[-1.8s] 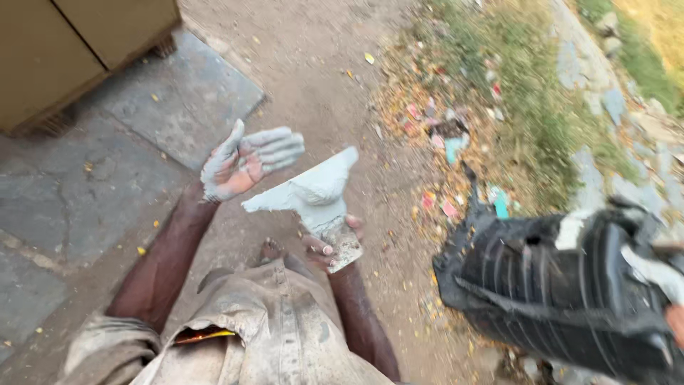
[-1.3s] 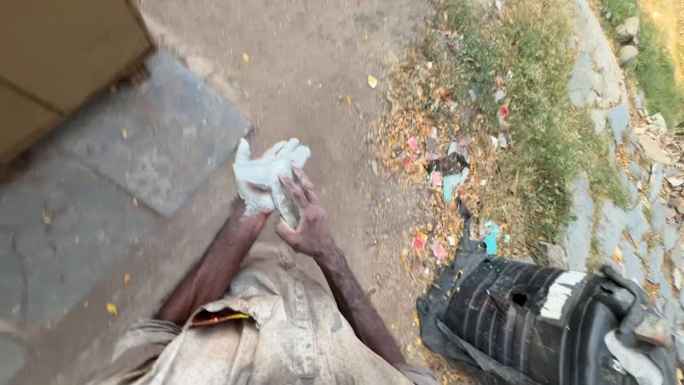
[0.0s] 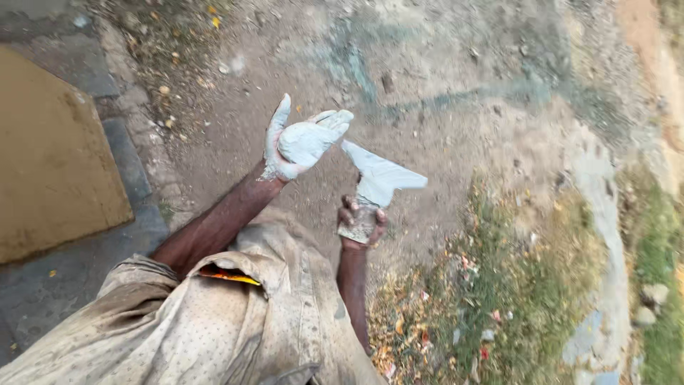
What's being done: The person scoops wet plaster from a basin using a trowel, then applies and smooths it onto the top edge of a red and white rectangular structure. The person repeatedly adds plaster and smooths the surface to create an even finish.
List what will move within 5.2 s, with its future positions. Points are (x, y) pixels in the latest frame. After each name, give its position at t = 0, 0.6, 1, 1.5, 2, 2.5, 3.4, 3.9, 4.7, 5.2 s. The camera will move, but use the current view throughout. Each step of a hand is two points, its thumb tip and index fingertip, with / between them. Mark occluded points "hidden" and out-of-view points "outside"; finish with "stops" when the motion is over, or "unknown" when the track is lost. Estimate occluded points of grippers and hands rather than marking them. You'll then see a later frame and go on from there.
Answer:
wide putty scraper: (375, 190) outside outside outside outside outside outside outside outside outside
lump of grey plaster putty: (302, 142) outside outside outside outside outside outside outside outside outside
left hand: (283, 94)/(341, 110) outside outside outside outside outside outside outside outside outside
right hand: (379, 215)/(370, 179) outside outside outside outside outside outside outside outside outside

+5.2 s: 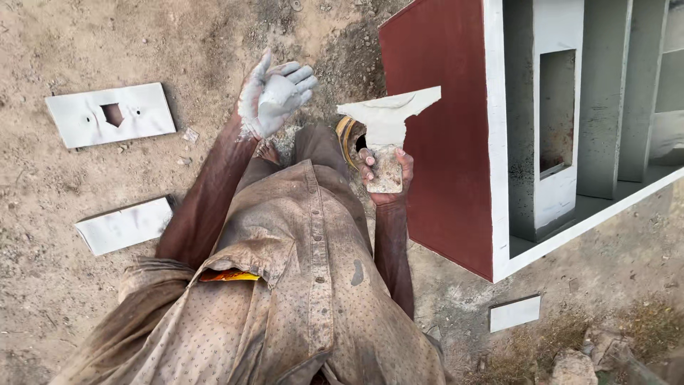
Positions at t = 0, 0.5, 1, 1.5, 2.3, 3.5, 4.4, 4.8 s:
wide putty scraper: (386, 134) (427, 23) (467, 50) (438, 46) (446, 38) (451, 48) (437, 47) (450, 47)
lump of grey plaster putty: (276, 97) outside outside outside outside outside outside outside
left hand: (262, 55)/(298, 64) outside outside outside outside outside outside outside
right hand: (403, 153)/(379, 149) (437, 46)/(427, 42) (438, 53)/(471, 59) (406, 55)/(450, 48) (414, 41)/(455, 41) (427, 51)/(458, 57) (408, 48)/(448, 48) (423, 52)/(460, 52)

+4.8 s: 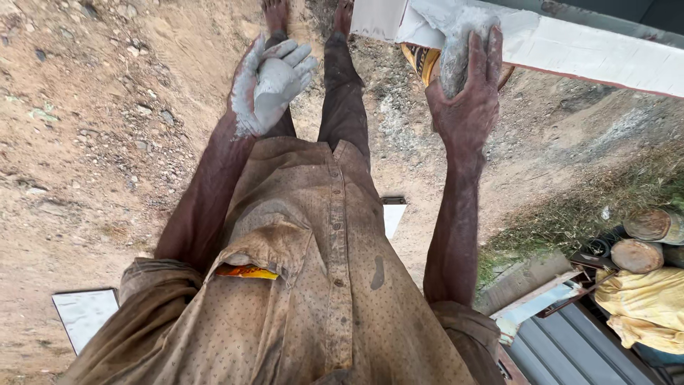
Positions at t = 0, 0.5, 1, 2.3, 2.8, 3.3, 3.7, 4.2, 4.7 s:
wide putty scraper: (462, 34) (439, 99) (473, 138) (505, 72) (504, 77) (483, 101) (520, 46) (492, 96) (501, 48)
lump of grey plaster putty: (274, 83) (283, 86) (322, 92) (366, 71) (345, 97) (338, 104) (337, 106) (339, 106) (332, 108)
left hand: (255, 41)/(296, 41) (267, 36)/(307, 42) (309, 38)/(365, 53) (359, 21)/(395, 25) (341, 53)/(375, 61) (326, 55)/(365, 62) (323, 59)/(363, 64) (324, 60)/(361, 66) (317, 60)/(358, 67)
right hand: (441, 82)/(482, 36) (429, 132)/(457, 86) (461, 179)/(442, 132) (475, 117)/(528, 79) (471, 121)/(520, 84) (464, 138)/(498, 97) (495, 100)/(539, 55) (473, 140)/(505, 97) (476, 100)/(524, 49)

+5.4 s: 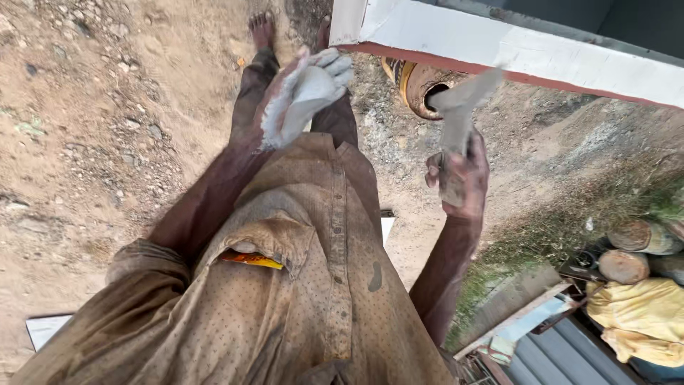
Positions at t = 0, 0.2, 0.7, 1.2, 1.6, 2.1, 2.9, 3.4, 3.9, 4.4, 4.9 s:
wide putty scraper: (457, 126) (457, 155) (429, 137) (519, 62) (440, 29) (478, 146) (490, 65) (485, 80) (467, 93) (487, 45) (460, 104)
lump of grey plaster putty: (311, 94) (340, 111) (389, 61) (291, 100) (298, 112) (358, 119) (339, 103) (335, 112) (328, 113) stops
left hand: (300, 50)/(338, 51) (324, 52)/(385, 80) (350, 18)/(408, 22) (238, 73)/(291, 37) (242, 96)/(287, 52) (324, 74)/(410, 68) (336, 70)/(359, 66) (328, 79)/(354, 78) (315, 81)/(346, 81) (308, 82)/(339, 79) (315, 78)/(344, 78)
right hand: (450, 150)/(458, 117) (468, 204)/(441, 151) (424, 172)/(448, 129) (537, 112)/(533, 55) (486, 68)/(454, 15) (484, 176)/(462, 141) (469, 115)/(508, 73) (457, 118)/(497, 78) (450, 128)/(477, 85) (468, 92)/(503, 46) (448, 140)/(473, 97)

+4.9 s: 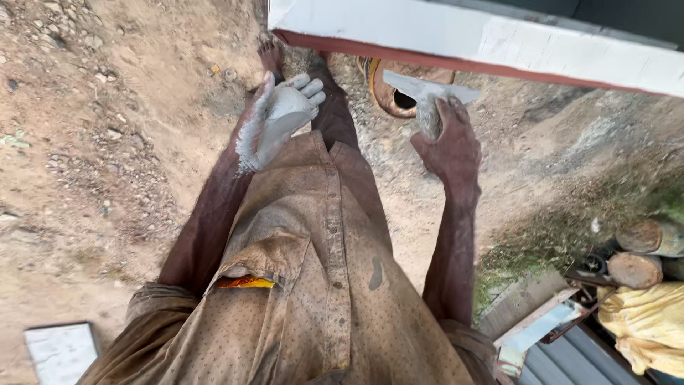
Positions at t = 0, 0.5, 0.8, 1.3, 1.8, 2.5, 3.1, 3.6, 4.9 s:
wide putty scraper: (430, 98) (446, 37) (434, 66) (480, 77) (444, 75) (437, 95) (468, 34) (464, 122) (465, 29)
lump of grey plaster putty: (284, 113) (278, 117) (280, 119) (283, 119) (280, 116) (278, 109) (275, 107) (300, 94) (280, 109)
left hand: (265, 76)/(303, 77) (258, 83)/(296, 82) (261, 81)/(296, 82) (267, 83)/(302, 84) (260, 79)/(298, 80) (257, 71)/(299, 76) (250, 69)/(294, 72) (282, 59)/(319, 63) (234, 75)/(293, 62)
right hand: (419, 137)/(443, 91) (430, 85)/(464, 34) (422, 110)/(446, 67) (458, 115)/(497, 79) (421, 116)/(456, 77) (431, 122)/(456, 79) (450, 78)/(487, 28) (448, 147)/(458, 117) (450, 77)/(489, 26)

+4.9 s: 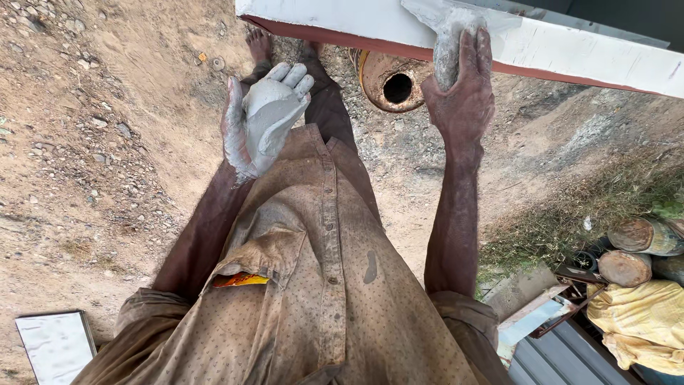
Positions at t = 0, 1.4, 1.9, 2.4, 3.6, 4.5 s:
wide putty scraper: (454, 32) (525, 45) (455, 158) (353, 147) (494, 57) (494, 60)
lump of grey plaster putty: (270, 112) (249, 108) (375, 111) (396, 60) (334, 107) (328, 113)
left hand: (224, 80)/(283, 66) (188, 84)/(251, 53) (342, 50)/(419, 59) outside/(441, 32) (325, 77)/(351, 76) (319, 82)/(344, 82)
right hand: (440, 79)/(477, 29) (516, 93)/(538, 38) (451, 191)/(432, 150) (357, 185)/(383, 162) (475, 104)/(511, 60) (471, 103)/(511, 56)

